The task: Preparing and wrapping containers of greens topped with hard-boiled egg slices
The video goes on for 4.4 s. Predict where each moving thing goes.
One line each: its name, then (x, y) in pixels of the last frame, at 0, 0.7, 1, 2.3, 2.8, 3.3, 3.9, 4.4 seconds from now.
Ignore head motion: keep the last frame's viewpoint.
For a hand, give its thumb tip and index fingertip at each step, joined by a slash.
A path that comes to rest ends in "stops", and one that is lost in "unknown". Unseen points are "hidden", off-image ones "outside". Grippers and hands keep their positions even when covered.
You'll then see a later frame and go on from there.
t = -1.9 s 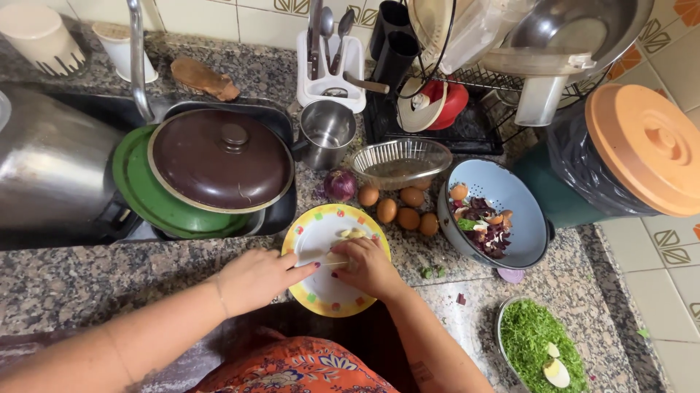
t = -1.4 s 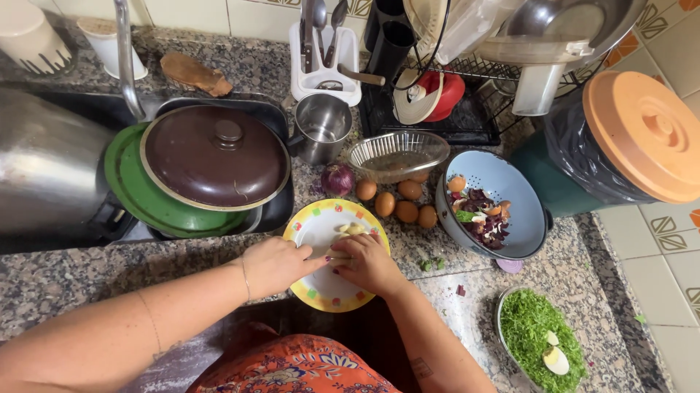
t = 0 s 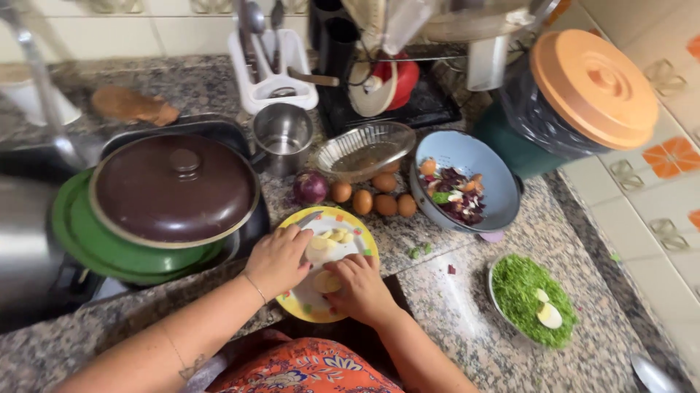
table knife: (303, 223) hidden hidden hidden hidden (318, 318) (292, 230) (282, 221)
hard-boiled egg half: (326, 282) outside outside outside outside hidden hidden hidden
hard-boiled egg half: (318, 250) (448, 362) outside outside outside outside hidden hidden
hard-boiled egg: (385, 204) (385, 204) (385, 204) (385, 204) (385, 204) (385, 204) (382, 203) (384, 226)
right hand: (330, 297)/(328, 269) outside outside outside outside outside (379, 215)/(386, 191) (378, 236)/(388, 219)

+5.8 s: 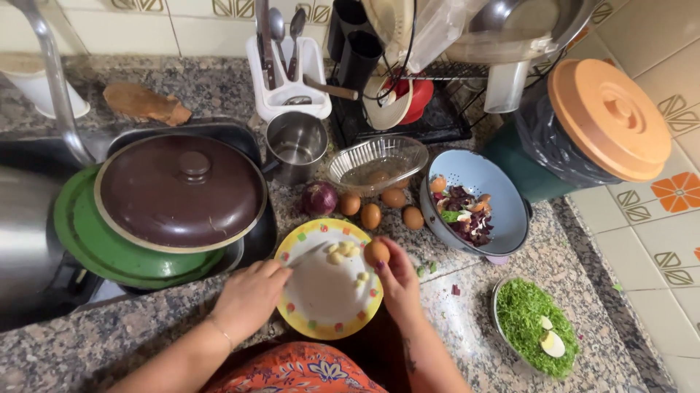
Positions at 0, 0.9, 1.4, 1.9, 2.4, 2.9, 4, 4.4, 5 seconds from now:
table knife: (295, 261) hidden hidden hidden hidden hidden hidden (354, 246) hidden
hard-boiled egg: (376, 253) (553, 221) (544, 207) (541, 210) (539, 207) (546, 205) (559, 207) (545, 208) (540, 207)
left hand: (281, 285)/(286, 275) (501, 235)/(513, 207) (490, 220)/(505, 194) (491, 223)/(503, 199) (487, 223)/(498, 199) (496, 221)/(503, 195) (530, 201)/(520, 200) (510, 199)/(503, 196) (503, 191)/(497, 200)
right hand: (379, 263)/(381, 242) (521, 208)/(509, 218) (521, 195)/(507, 201) (521, 205)/(508, 201) (520, 206)/(507, 195) (524, 209)/(514, 195) (521, 207)/(521, 185) (516, 210)/(511, 193) (526, 203)/(512, 195)

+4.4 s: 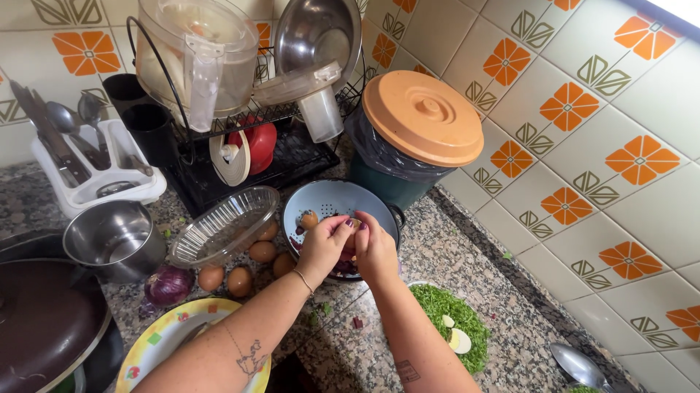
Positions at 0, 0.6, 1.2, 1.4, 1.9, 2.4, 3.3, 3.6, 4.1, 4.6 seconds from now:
left hand: (350, 220)/(349, 218) (343, 214)/(347, 223) (358, 228)/(355, 223) (351, 222)/(353, 217) (350, 216)/(345, 217) (353, 219)/(350, 221) (336, 202)/(338, 217) (344, 206)/(345, 220) (353, 225)/(341, 225) (343, 219)/(342, 216)
right hand: (365, 227)/(357, 212) (362, 221)/(354, 215) (370, 224)/(364, 219) (367, 227)/(363, 223) (349, 232)/(358, 207) (353, 231)/(348, 214) (364, 230)/(358, 220) (351, 221)/(349, 201) (357, 227)/(343, 214) (347, 226)/(340, 212)

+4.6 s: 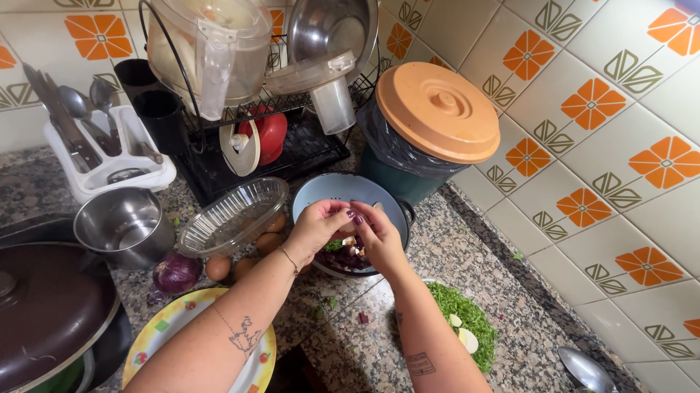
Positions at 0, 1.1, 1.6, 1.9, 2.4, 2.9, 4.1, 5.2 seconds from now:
hard-boiled egg: (350, 223) (337, 210) (338, 212) (337, 211) (340, 215) (336, 210) (329, 216) (210, 370)
left hand: (354, 210)/(352, 207) (334, 191)/(330, 205) (336, 194)/(330, 207) (334, 195)/(329, 208) (340, 198)/(332, 211) (333, 193)/(327, 207) (328, 199)/(323, 210) (205, 392)/(206, 357)
right hand: (357, 218)/(350, 203) (363, 228)/(366, 222) (350, 225)/(354, 225) (363, 225)/(366, 220) (355, 222)/(355, 220) (357, 234)/(360, 231) (369, 223)/(372, 217) (209, 387)/(210, 353)

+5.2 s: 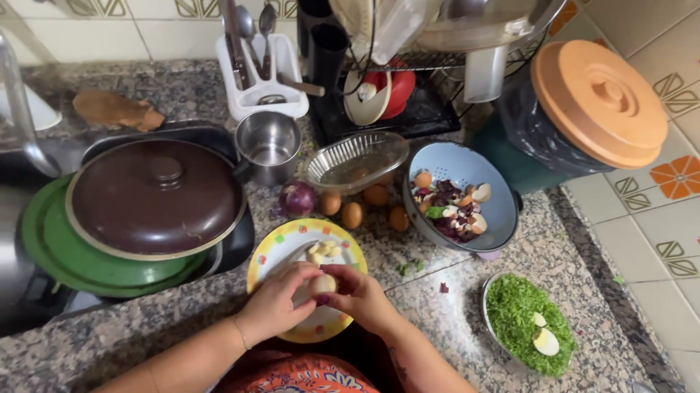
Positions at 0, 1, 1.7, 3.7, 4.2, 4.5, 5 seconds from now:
table knife: (291, 259) (281, 286) (279, 286) hidden hidden hidden hidden
hard-boiled egg: (322, 286) (303, 285) (299, 286) hidden hidden hidden hidden
left hand: (314, 303)/(322, 274) (242, 297)/(270, 289) (249, 292)/(276, 287) outside outside outside outside
right hand: (320, 299)/(321, 272) (298, 298)/(298, 272) (297, 300)/(295, 273) outside outside outside outside

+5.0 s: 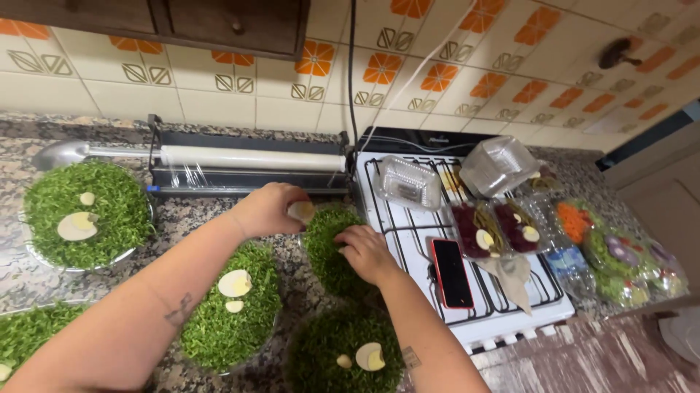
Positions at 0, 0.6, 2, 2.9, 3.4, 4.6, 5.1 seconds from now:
hard-boiled egg half: (301, 212) (331, 232) (340, 231) stops
oval container of chopped greens: (31, 338) (31, 338) (31, 338) outside outside outside outside
left hand: (304, 229)/(309, 204) (337, 234)/(337, 224) outside outside outside outside outside
right hand: (345, 247)/(336, 240) (357, 245)/(345, 235) (191, 306)/(187, 277) outside outside outside outside/(10, 295)

